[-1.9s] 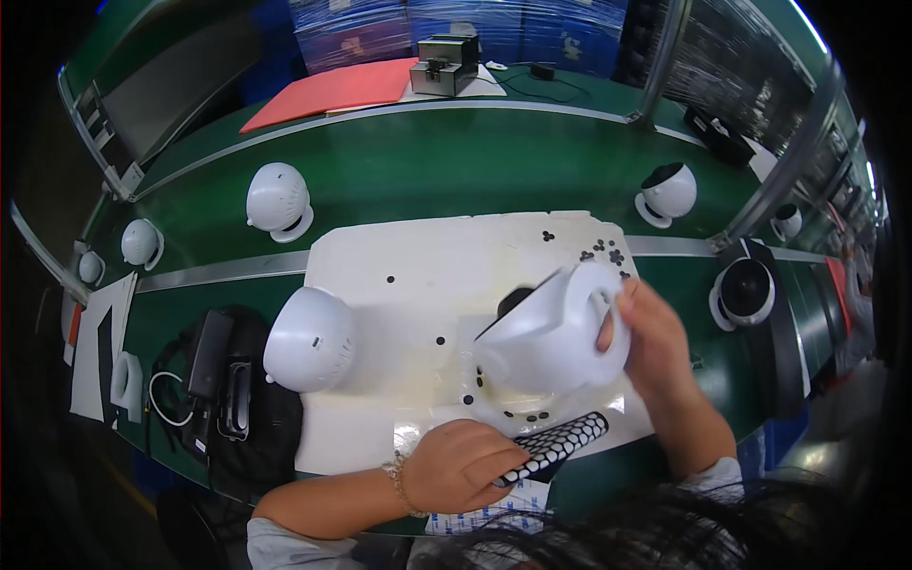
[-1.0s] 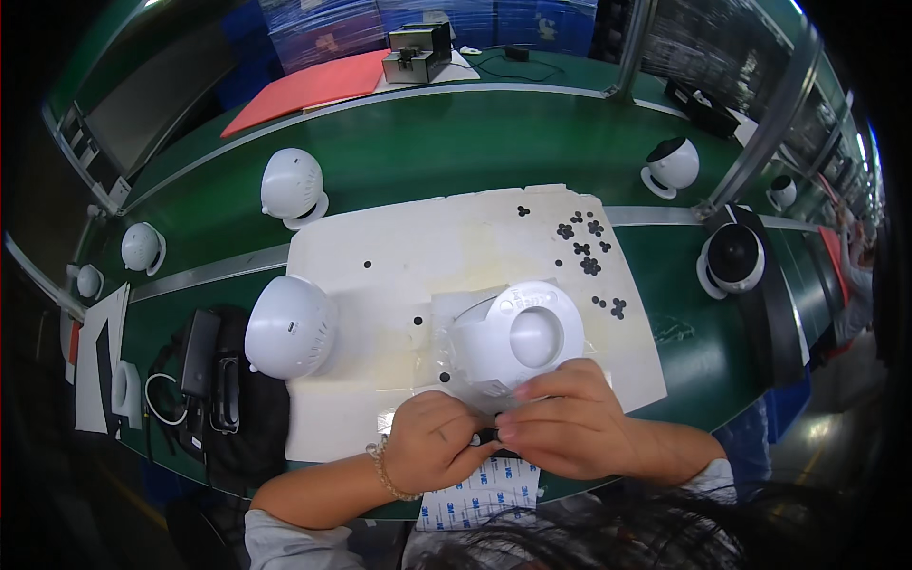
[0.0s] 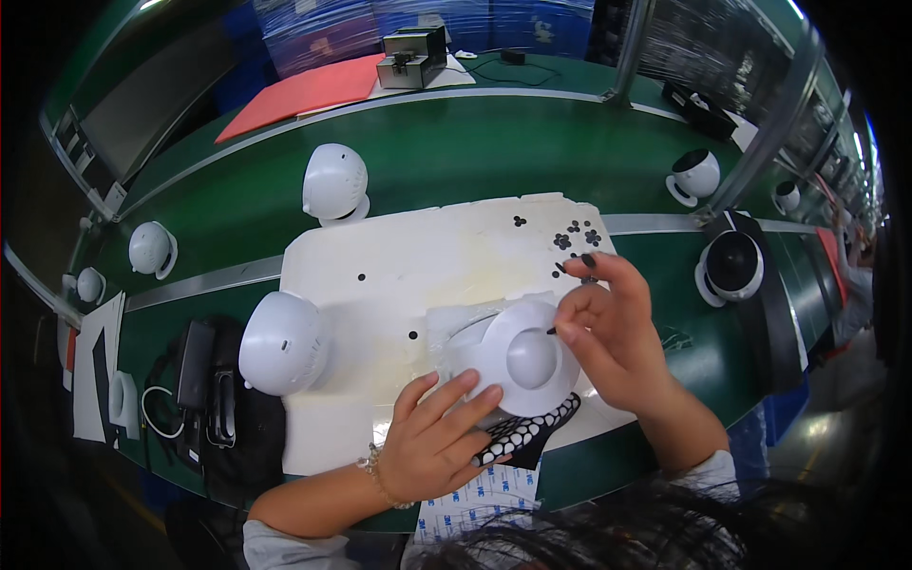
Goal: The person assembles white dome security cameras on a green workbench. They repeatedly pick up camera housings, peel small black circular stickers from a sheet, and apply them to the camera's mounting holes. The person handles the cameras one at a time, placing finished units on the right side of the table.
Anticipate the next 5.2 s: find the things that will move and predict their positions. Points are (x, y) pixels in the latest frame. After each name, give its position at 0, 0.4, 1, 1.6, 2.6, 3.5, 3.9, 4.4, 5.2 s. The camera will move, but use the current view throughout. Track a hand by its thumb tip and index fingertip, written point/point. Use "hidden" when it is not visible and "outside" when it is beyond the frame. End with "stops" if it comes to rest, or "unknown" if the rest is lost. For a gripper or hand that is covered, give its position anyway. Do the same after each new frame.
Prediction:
white dome camera: (510, 359) (515, 364) (512, 367) (505, 364) (515, 359) (530, 359) (530, 358) (530, 356) (538, 359)
right hand: (571, 339)/(586, 266) (570, 332)/(576, 259) (545, 351)/(536, 303) (538, 371)/(523, 349) (540, 413)/(540, 406) (535, 458)/(536, 457) (582, 383)/(579, 380) (583, 400)/(582, 377) (563, 339)/(543, 327)

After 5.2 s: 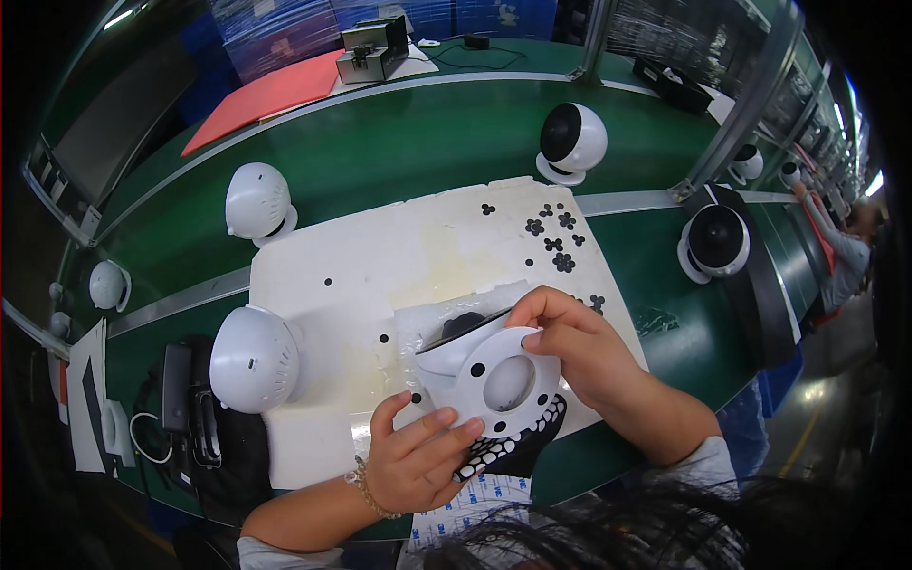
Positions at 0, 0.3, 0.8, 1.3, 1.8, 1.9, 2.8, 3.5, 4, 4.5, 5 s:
white dome camera: (489, 375) (492, 369) (493, 131) (520, 125) stops
white dome camera: (571, 141) (571, 141) (571, 141) (571, 141) (655, 136) (650, 128) (666, 216) stops
white dome camera: (259, 202) (259, 202) (259, 202) (259, 202) (259, 202) (259, 202) (406, 153) (490, 355) stops
black dot sticker sheet: (513, 442) (511, 440) (521, 440) (516, 440) (509, 440) (509, 441) (511, 456) (498, 437) (480, 429) (469, 429) (469, 441)
left hand: (471, 465)/(458, 450) (471, 466)/(458, 449) (473, 475)/(491, 438) (472, 471)/(493, 425) (469, 465)/(484, 427) (470, 466)/(485, 429) (471, 479)/(485, 429) (468, 458)/(466, 431) (448, 441)/(438, 431) (438, 437)/(425, 433) (453, 447)/(437, 442)
right hand: (528, 339)/(506, 327) (531, 338)/(505, 321) (484, 188)/(484, 172) (586, 178)/(604, 166) (629, 177)/(645, 169) (630, 170)/(638, 158) (402, 223)/(407, 197) (528, 324)/(522, 306) (531, 422)/(527, 395) (559, 411)/(549, 401) (524, 449)/(511, 456)

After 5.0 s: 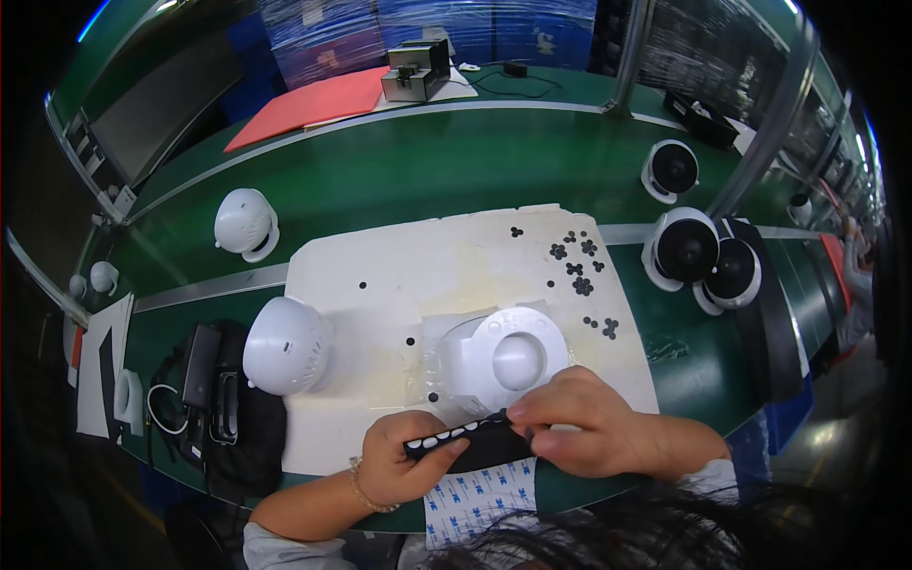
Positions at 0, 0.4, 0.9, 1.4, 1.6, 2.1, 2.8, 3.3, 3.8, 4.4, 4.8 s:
black dot sticker sheet: (476, 437) (504, 436) (508, 447) (507, 448) (506, 447) (501, 448) (494, 446) (499, 442) stops
left hand: (460, 444)/(446, 438) (467, 456)/(470, 439) (458, 458)/(471, 448) (456, 457)/(469, 447) (459, 457)/(471, 447) (467, 453)/(472, 446) (465, 454)/(477, 441) (463, 449)/(473, 440) (458, 459)/(474, 440) (450, 462)/(471, 440) (450, 460)/(470, 439)
right hand: (525, 450)/(512, 448) (569, 344)/(591, 286) (563, 345)/(569, 264) (569, 348)/(547, 318) (542, 348)/(540, 288) (517, 362)/(500, 320) (524, 418)/(525, 412) (534, 432)/(529, 410) (537, 450)/(542, 445) (562, 398)/(562, 391) (570, 406)/(570, 384)

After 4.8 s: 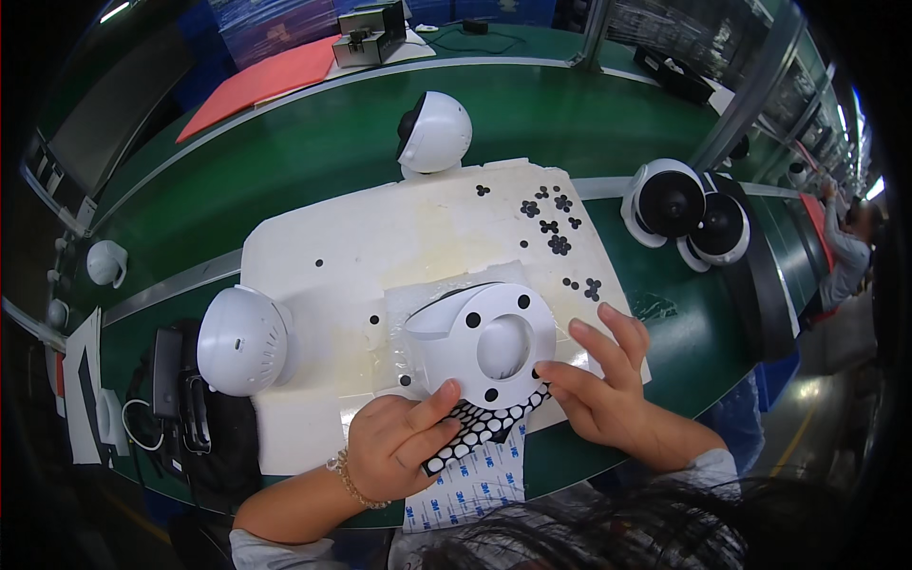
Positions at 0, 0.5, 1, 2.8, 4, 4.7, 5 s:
white dome camera: (482, 343) (521, 159) (692, 121) stops
white dome camera: (435, 134) (435, 134) (480, 123) (475, 339) stops
black dot sticker sheet: (487, 426) (492, 420) (498, 417) (469, 415) (469, 432) (485, 429) (486, 428)
left hand: (431, 447)/(449, 425) (449, 451)/(452, 427) (438, 451)/(458, 422) (439, 434)/(421, 433) (440, 449)/(448, 435) stops
right hand: (556, 380)/(555, 357) (571, 176)/(562, 171) (474, 181)/(489, 161) (551, 414)/(557, 406) (529, 404)/(519, 394) (540, 315)/(536, 281) (507, 320)/(506, 253)

